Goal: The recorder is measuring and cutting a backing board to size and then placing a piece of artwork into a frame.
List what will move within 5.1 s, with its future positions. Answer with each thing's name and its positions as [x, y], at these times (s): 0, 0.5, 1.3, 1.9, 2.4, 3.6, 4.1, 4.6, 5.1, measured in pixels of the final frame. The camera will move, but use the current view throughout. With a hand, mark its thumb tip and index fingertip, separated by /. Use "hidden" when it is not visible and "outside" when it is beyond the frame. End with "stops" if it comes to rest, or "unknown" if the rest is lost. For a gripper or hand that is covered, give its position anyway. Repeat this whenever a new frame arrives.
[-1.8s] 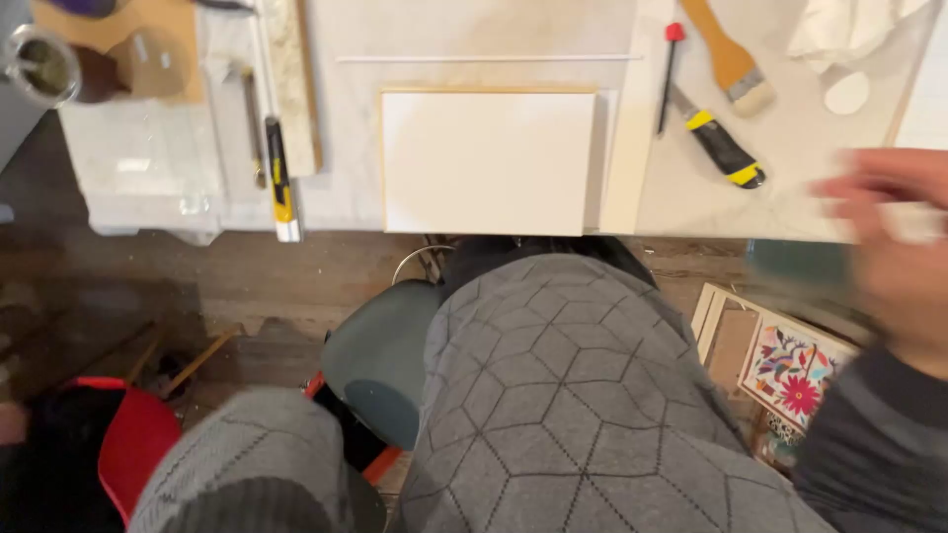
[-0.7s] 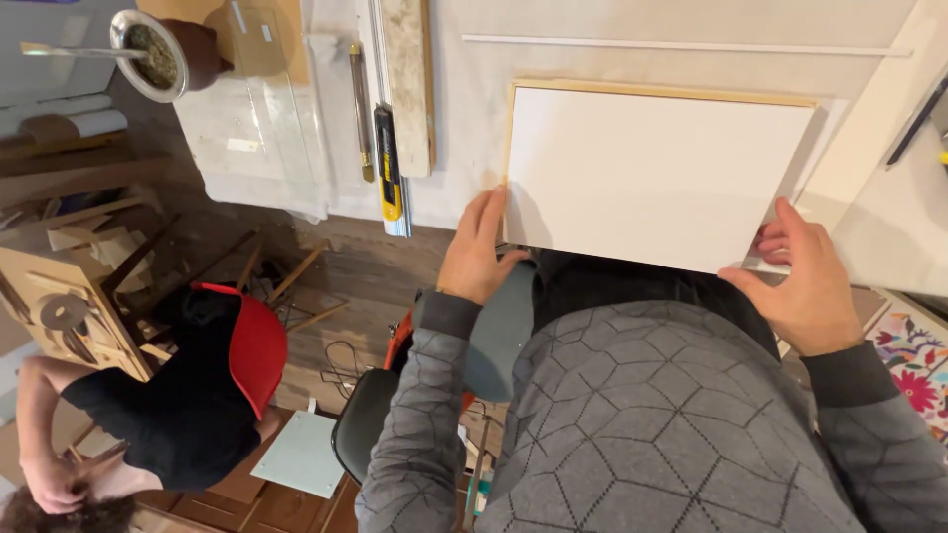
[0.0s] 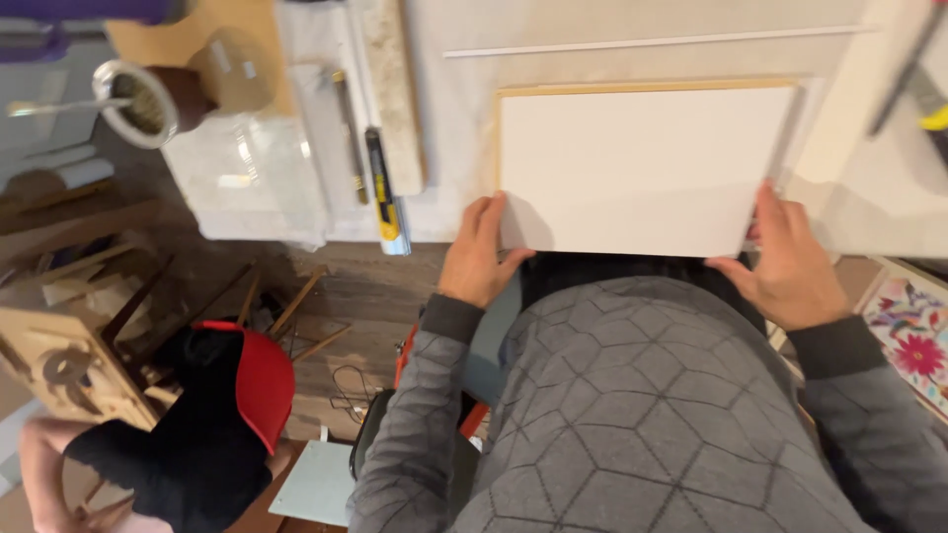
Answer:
white board with pink artwork on the reverse: [637, 172] [620, 156] [599, 160] [599, 160] [599, 160] [599, 160] [632, 128] [634, 134] [633, 124]
black pencil with red topper: [901, 81] [901, 81] [918, 84] [890, 101] [885, 96] [907, 119] [816, 170] [813, 176] [844, 127]
left hand: [531, 256]/[500, 192] [706, 187]/[705, 117] [754, 177]/[783, 102] [757, 175]/[782, 104] [759, 173]/[782, 103] [600, 166]/[577, 116] [491, 216]/[483, 188] [508, 233]/[491, 197] [496, 243]/[486, 202]
right hand: [711, 262]/[767, 180] [855, 133]/[881, 138] [836, 86]/[835, 80] [814, 84]/[829, 82] [809, 81]/[826, 73] [863, 121]/[827, 123] [764, 184]/[769, 158] [758, 191]/[771, 164] [788, 154]/[794, 130]

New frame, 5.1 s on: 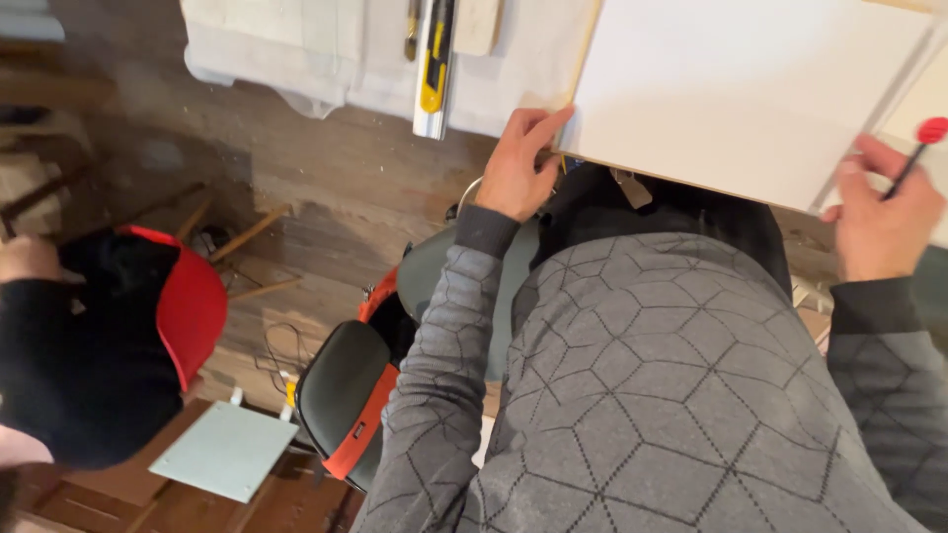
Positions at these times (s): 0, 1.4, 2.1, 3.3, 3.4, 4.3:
white board with pink artwork on the reverse: [738, 89] [609, 140] stops
black pencil with red topper: [910, 163] [598, 121] [572, 131] stops
left hand: [549, 161]/[567, 106] [558, 166]/[556, 171] [557, 174]/[555, 177] stops
right hand: [848, 174]/[859, 155] [567, 137]/[565, 130] [543, 149]/[541, 147] stops

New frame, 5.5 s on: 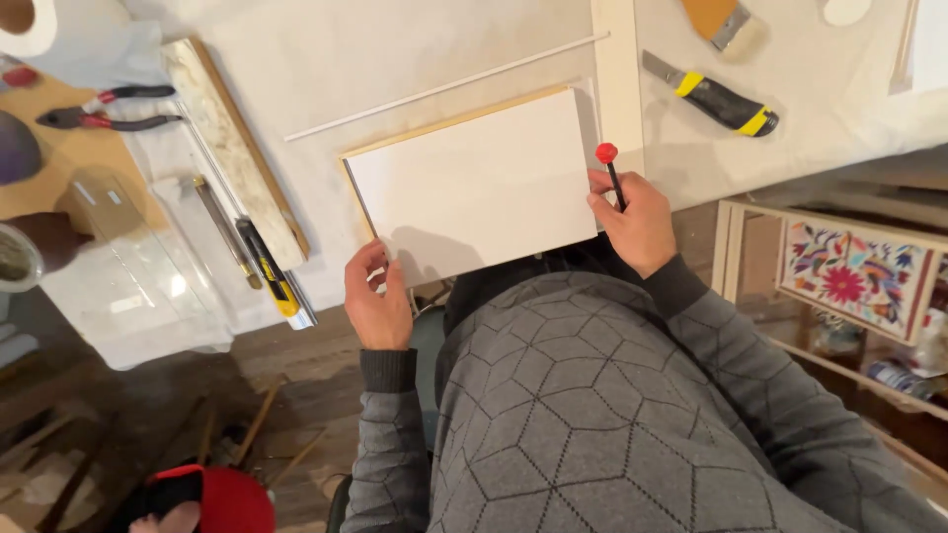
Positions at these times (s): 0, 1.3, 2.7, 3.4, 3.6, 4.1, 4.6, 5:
white board with pink artwork on the reverse: [474, 188] [582, 114] [832, 60] stops
black pencil with red topper: [615, 181] [752, 136] hidden [608, 184] [616, 191] [617, 171] outside outside
light wooden picture frame: [470, 185] [470, 185] [470, 185] [474, 171] [470, 170] [474, 137] outside outside
left hand: [395, 262]/[379, 246] [444, 198]/[425, 157] [413, 182]/[387, 157] [391, 260]/[374, 245] [382, 264]/[367, 244] [371, 232]/[351, 203] outside outside
right hand: [594, 197]/[595, 176] [693, 152]/[698, 125] [911, 114]/[889, 133] [584, 205]/[587, 190] [587, 211]/[583, 184] [593, 190]/[583, 168] outside outside

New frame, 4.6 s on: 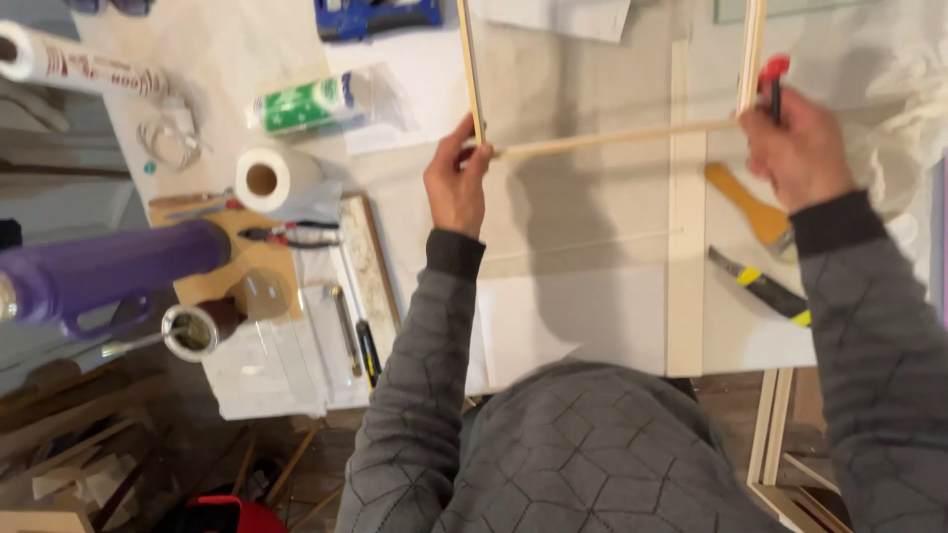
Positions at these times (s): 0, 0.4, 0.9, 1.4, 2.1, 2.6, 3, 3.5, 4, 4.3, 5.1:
white board with pink artwork on the reverse: outside outside outside outside outside outside [929, 278] [930, 283] [771, 319] [678, 337] [635, 345]
black pencil with red topper: [775, 93] outside [796, 77] [823, 204] outside outside outside outside outside outside [839, 403]
light wooden picture frame: [613, 52] outside outside outside outside outside outside outside outside hidden hidden
left hand: [486, 152]/[472, 119] [485, 22]/outside [473, 10]/outside [506, 230]/[504, 212] [555, 390]/[555, 368] [752, 357]/[752, 334] outside outside [837, 317]/[830, 311] [637, 385]/[634, 362] [584, 389]/[577, 371]
right hand: [744, 120]/[747, 126] outside outside [794, 206]/[781, 214] [893, 392]/[904, 396] outside outside outside outside [925, 420]/[924, 399] [799, 399]/[800, 384]

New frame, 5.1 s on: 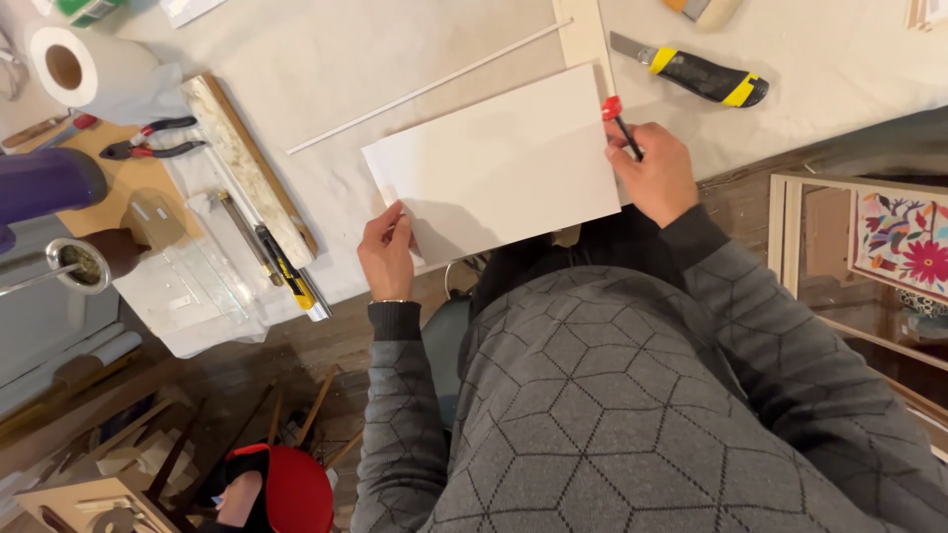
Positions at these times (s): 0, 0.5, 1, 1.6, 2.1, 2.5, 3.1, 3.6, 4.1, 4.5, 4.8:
black pencil with red topper: [625, 133] [606, 138] [604, 135] [603, 138] [664, 106] [801, 53] [798, 66] stops
long metal straightedge: [252, 219] [252, 219] [252, 219] [252, 219] [252, 219] [252, 219] [252, 219] [252, 219] [252, 219] [252, 219] [242, 202]
slim yellow and black utility knife: [284, 268] [284, 268] [284, 268] [284, 268] [284, 268] [284, 268] [284, 268] [284, 268] [284, 278] [262, 254] [248, 242]
large black and yellow utility knife: [696, 74] [696, 74] [696, 74] [696, 74] [696, 74] [696, 74] [681, 83] [693, 57] [699, 53] [702, 43] [700, 44]
left hand: [403, 221]/[398, 206] [391, 222]/[386, 209] [395, 222]/[389, 208] [398, 222]/[391, 207] [398, 223]/[392, 207] [399, 223]/[392, 207] [399, 225]/[391, 213] [310, 272]/[297, 263] [304, 304]/[278, 303] [295, 294]/[265, 287] [313, 297]/[266, 296]
right hand: [611, 151]/[613, 134] [593, 157]/[592, 139] [593, 157]/[594, 135] [593, 158]/[592, 138] [650, 131]/[651, 111] [787, 94]/[798, 62] [680, 116]/[693, 78] [692, 107]/[704, 64] [698, 102]/[705, 63] [700, 98]/[706, 62] [698, 94]/[705, 57]

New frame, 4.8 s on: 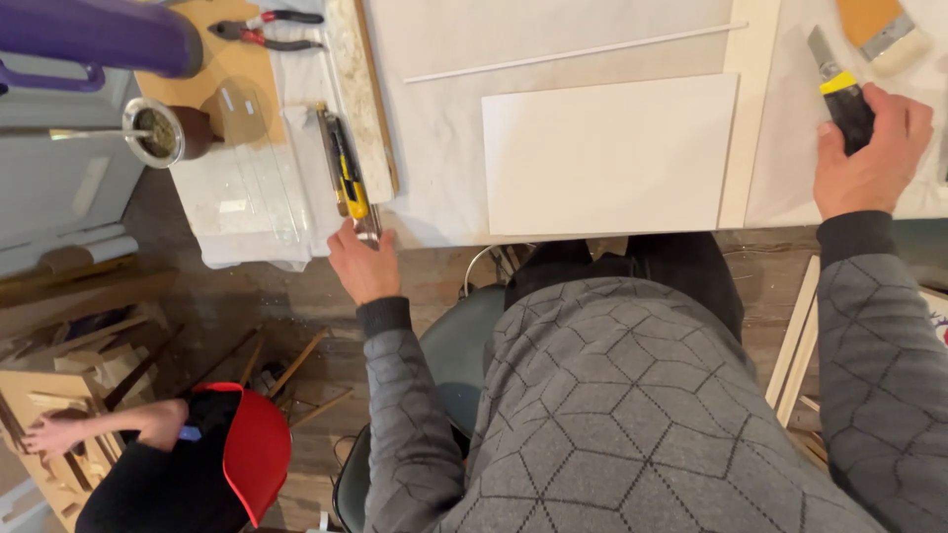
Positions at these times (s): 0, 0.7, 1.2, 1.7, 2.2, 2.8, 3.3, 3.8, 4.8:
long metal straightedge: [338, 118] [322, 110] [567, 137] [849, 166] [716, 145] [730, 168] [733, 167] [733, 174] [735, 176]
large black and yellow utility knife: [844, 101] [837, 88] [845, 124] [845, 124] [845, 124] hidden hidden hidden hidden
left hand: [387, 229]/[345, 213] [351, 233]/[326, 210] [508, 204]/[521, 222] [675, 211]/[672, 195] [754, 76]/[733, 75] [749, 106]/[789, 53] [757, 105]/[790, 54] [759, 105]/[772, 64] [763, 107]/[764, 70]
right hand: [836, 145]/[862, 110] [829, 136]/[859, 98] [754, 154]/[765, 122] [831, 211]/[813, 214] [737, 260]/[728, 270] [739, 262]/[728, 276] [747, 258]/[732, 275] stops

